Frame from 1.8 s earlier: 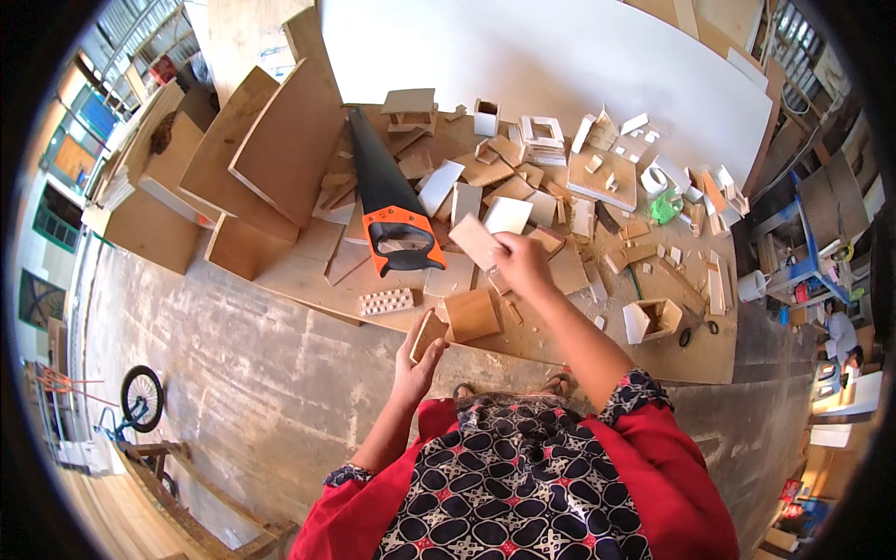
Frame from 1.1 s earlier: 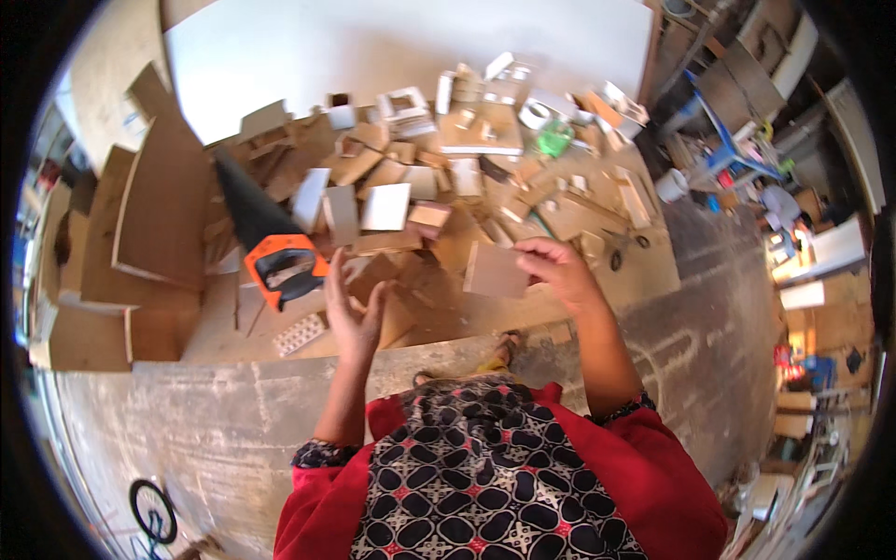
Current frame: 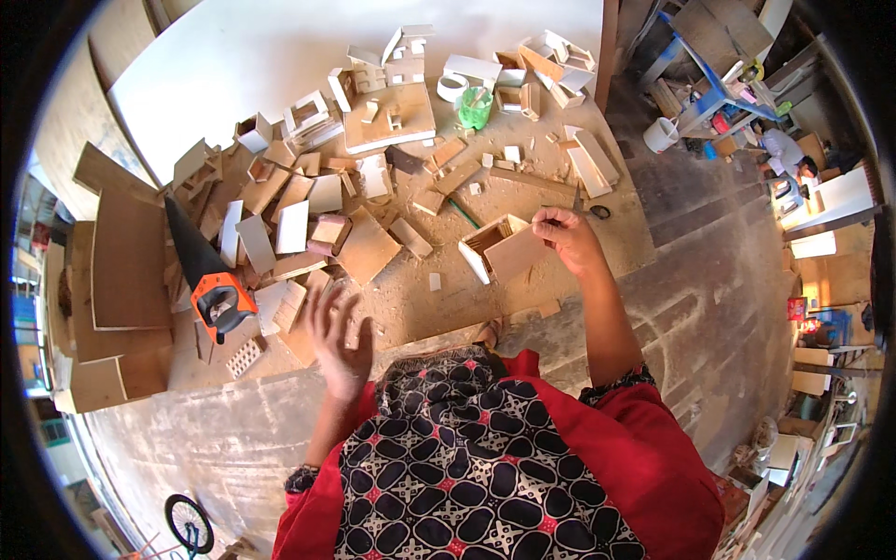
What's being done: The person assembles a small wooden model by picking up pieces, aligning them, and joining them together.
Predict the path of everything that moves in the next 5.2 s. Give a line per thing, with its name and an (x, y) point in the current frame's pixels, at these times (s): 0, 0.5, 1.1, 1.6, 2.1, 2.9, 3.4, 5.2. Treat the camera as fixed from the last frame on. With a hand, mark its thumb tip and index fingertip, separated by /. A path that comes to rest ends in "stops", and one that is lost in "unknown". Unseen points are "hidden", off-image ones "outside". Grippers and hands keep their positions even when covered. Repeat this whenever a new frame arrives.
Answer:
plywood panel with one white and one brown face: (517, 253) (513, 253) (502, 257) (506, 259) (503, 263) (500, 260) (500, 262) hidden
hand saw with orange handle: (209, 277) (209, 277) (209, 277) (209, 277) (209, 277) (209, 277) (209, 277) (173, 303)
left hand: (362, 321)/(356, 298) (488, 263)/(485, 255) (480, 265)/(472, 258) (485, 268)/(477, 256) (452, 268)/(458, 250) (465, 269)/(463, 248) (465, 272)/(462, 243) (193, 356)/(184, 346)
right hand: (535, 228)/(537, 222) (543, 230)/(537, 227) (521, 262)/(521, 261) (522, 264)/(521, 268) (524, 263)/(522, 263) (521, 262)/(520, 262) (521, 264)/(521, 266) (252, 247)/(240, 236)

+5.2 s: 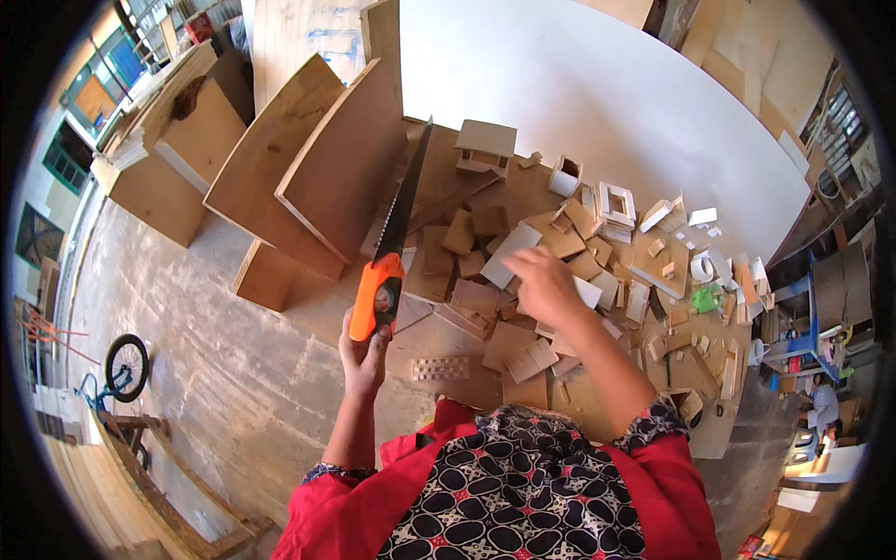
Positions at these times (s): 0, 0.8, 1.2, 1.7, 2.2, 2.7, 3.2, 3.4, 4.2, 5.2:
long white plywood strip: (510, 255) (539, 330) (598, 411) (680, 428) (683, 416) (684, 415) (685, 413) (674, 408) (672, 406) (686, 422)
left hand: (387, 329)/(378, 308) (419, 355)/(423, 362) (549, 400)/(547, 405) (638, 426)/(629, 427) (634, 418)/(631, 413) (636, 415)/(632, 411) (643, 413)/(637, 409) (636, 404)/(629, 402) (628, 404)/(624, 399) (654, 430)/(665, 391)
right hand: (528, 282)/(522, 263) (528, 326)/(526, 311) (604, 421)/(605, 412) (683, 429)/(683, 423) (681, 408)/(678, 402) (682, 403)/(679, 395) (685, 402)/(685, 395) (687, 401)/(686, 396) (691, 404)/(691, 397) (683, 414)/(686, 385)

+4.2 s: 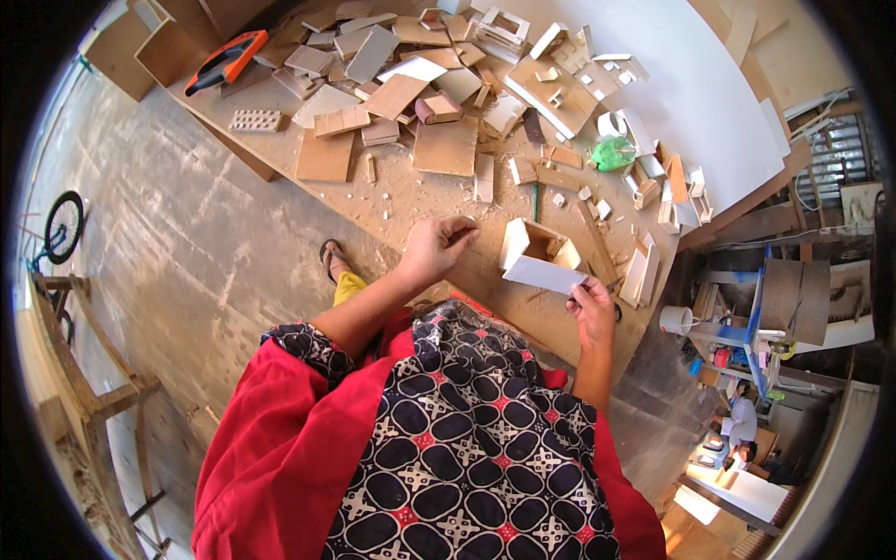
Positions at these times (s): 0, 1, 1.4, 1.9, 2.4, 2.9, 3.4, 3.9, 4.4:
long white plywood strip: (546, 276) (562, 300) (559, 300) (558, 301) (559, 300) (559, 301) (561, 298) stops
left hand: (474, 235)/(472, 231) (504, 281)/(522, 221) (528, 285)/(547, 269) (534, 280)/(538, 272) (533, 278)/(538, 273) (531, 278)/(530, 266) (533, 272)/(531, 265) stops
right hand: (576, 287)/(577, 278) (562, 295)/(572, 257) (546, 290)/(551, 267) (545, 289)/(550, 273) (540, 284)/(547, 272) stops

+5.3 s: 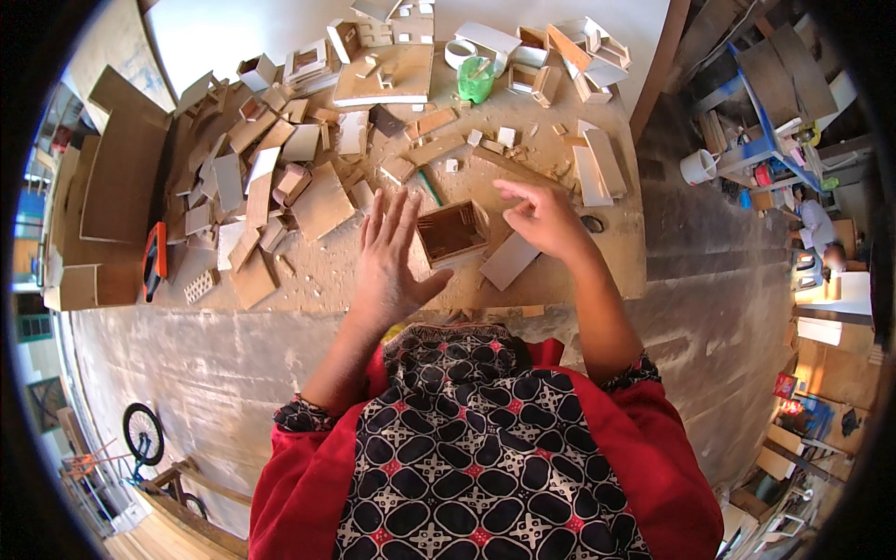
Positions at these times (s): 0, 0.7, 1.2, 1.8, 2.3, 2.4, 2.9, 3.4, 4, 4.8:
long white plywood strip: (511, 259) (511, 259) (511, 259) (564, 241) (265, 208) (245, 220) (231, 243) stops
white square panel: (263, 167) (263, 167) (263, 167) (263, 167) (263, 167) (263, 167) (260, 180) (224, 248) (200, 281) (197, 281)
left hand: (444, 272)/(418, 197) (447, 272)/(417, 212) (437, 284)/(398, 219) (291, 290)/(290, 291) (225, 246)/(224, 245) (224, 255)/(221, 252) (230, 264)/(217, 238) (218, 254)/(232, 255) (198, 291)/(202, 285) (192, 292)/(199, 286)
right hand: (509, 216)/(500, 184) (482, 218)/(466, 200) (507, 220)/(501, 169) (579, 245)/(585, 234) (289, 204)/(295, 190) (266, 201)/(271, 183) (271, 150)/(272, 148) (275, 176)/(288, 153) (286, 153)/(297, 107) (271, 143)/(264, 124)

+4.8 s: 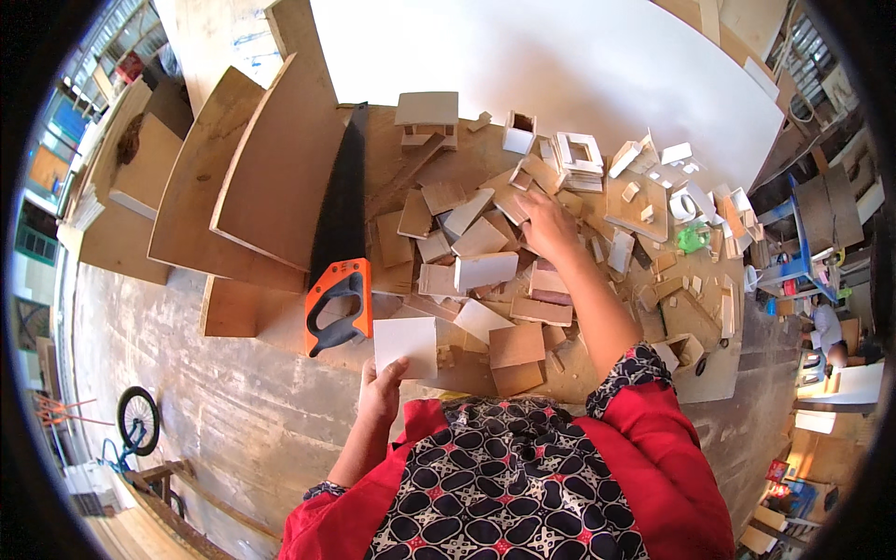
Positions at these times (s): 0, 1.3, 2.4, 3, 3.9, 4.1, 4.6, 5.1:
white square panel: (406, 347) (390, 367) (381, 349) (406, 320) stops
long pale plywood piece: hidden hidden (507, 309) (503, 303) (432, 346) (438, 350) (456, 345) (506, 329)
white plywood strip with a cut-out: hidden hidden (575, 248) (575, 248) (557, 245) (565, 247) (544, 270) (552, 340)
grey-white rectangular wooden piece: (486, 270) (472, 240) (501, 269) stops
tan plywood panel: (511, 199) (523, 215) stops
left hand: (398, 360)/(400, 351) (373, 380)/(381, 364) (369, 366)/(377, 345) (452, 339)/(433, 295) (424, 318)/(444, 321) (434, 324)/(452, 326) (460, 323)/(474, 321) (533, 333)/(528, 322)
right hand: (526, 220)/(521, 195) (468, 240)/(474, 228) (538, 327)/(539, 314) (540, 330)/(547, 325) (567, 246)/(574, 227) (563, 248)/(567, 235) (564, 282)/(560, 282) (565, 345)/(565, 332)

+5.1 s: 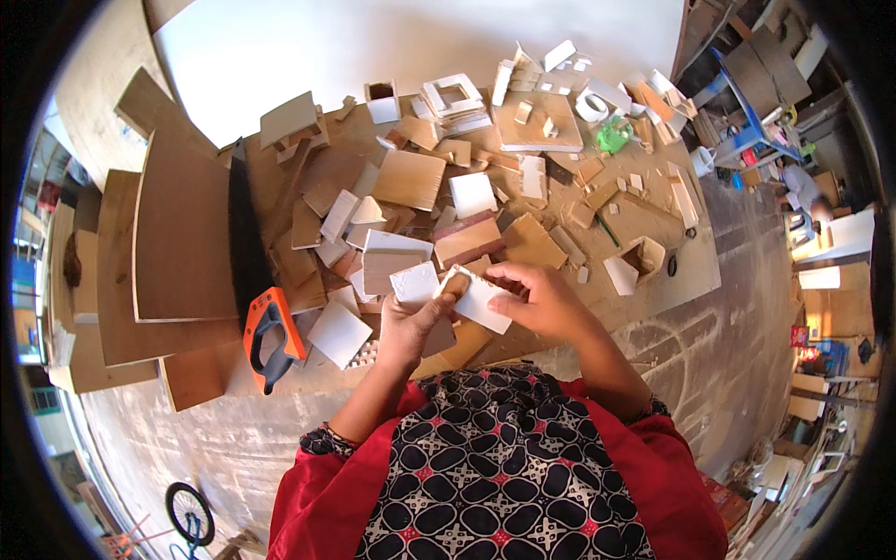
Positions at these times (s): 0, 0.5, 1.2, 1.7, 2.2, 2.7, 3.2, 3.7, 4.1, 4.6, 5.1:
long pale plywood piece: (423, 304) (443, 315) (451, 326) (457, 329) (469, 329) (456, 327) (445, 319) (483, 333) (560, 335) (585, 339) (594, 315)
white plywood strip with a cut-out: (476, 298) (491, 333) (479, 314) (488, 315) (497, 321) (484, 315) (470, 291) (538, 333) (609, 323) (633, 264) (626, 268)
left hand: (451, 298)/(445, 288) (470, 320)/(467, 304) (486, 353)/(480, 315) (492, 355)/(483, 302) (495, 355)/(492, 320) (479, 332)/(481, 307) (471, 318)/(467, 298) (511, 331)/(502, 319) (583, 330)/(573, 323) (599, 323)/(589, 318) (607, 299)/(599, 289)
right hand: (492, 298)/(489, 284) (487, 318)/(479, 287) (485, 311)/(486, 278) (500, 314)/(495, 281) (517, 299)/(502, 282) (514, 236)/(501, 224) (487, 294)/(497, 293) (565, 331)/(559, 317) (631, 317)/(627, 309) (656, 260)/(652, 255) (647, 259)/(642, 253)

